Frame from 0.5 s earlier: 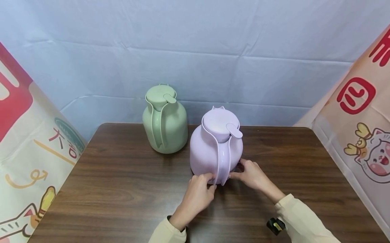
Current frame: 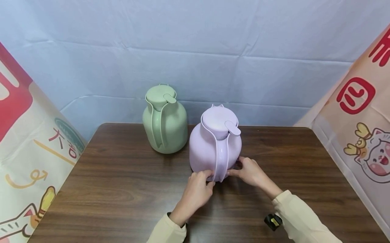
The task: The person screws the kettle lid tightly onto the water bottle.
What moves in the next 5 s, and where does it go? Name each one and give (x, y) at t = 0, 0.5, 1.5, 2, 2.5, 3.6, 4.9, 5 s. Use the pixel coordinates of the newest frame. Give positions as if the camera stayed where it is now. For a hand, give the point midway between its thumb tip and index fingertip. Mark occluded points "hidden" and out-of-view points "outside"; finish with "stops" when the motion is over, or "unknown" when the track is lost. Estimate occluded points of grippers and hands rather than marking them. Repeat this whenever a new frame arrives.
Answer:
lilac thermos kettle: (215, 143) (214, 140) (213, 134) (212, 132) (211, 130) (211, 125) (210, 121) (210, 121)
left hand: (218, 180) (217, 174) (214, 168) (213, 163) (212, 162) (211, 156) (210, 150) (210, 150)
right hand: (233, 166) (231, 163) (229, 157) (228, 154) (228, 153) (227, 146) (226, 141) (226, 141)

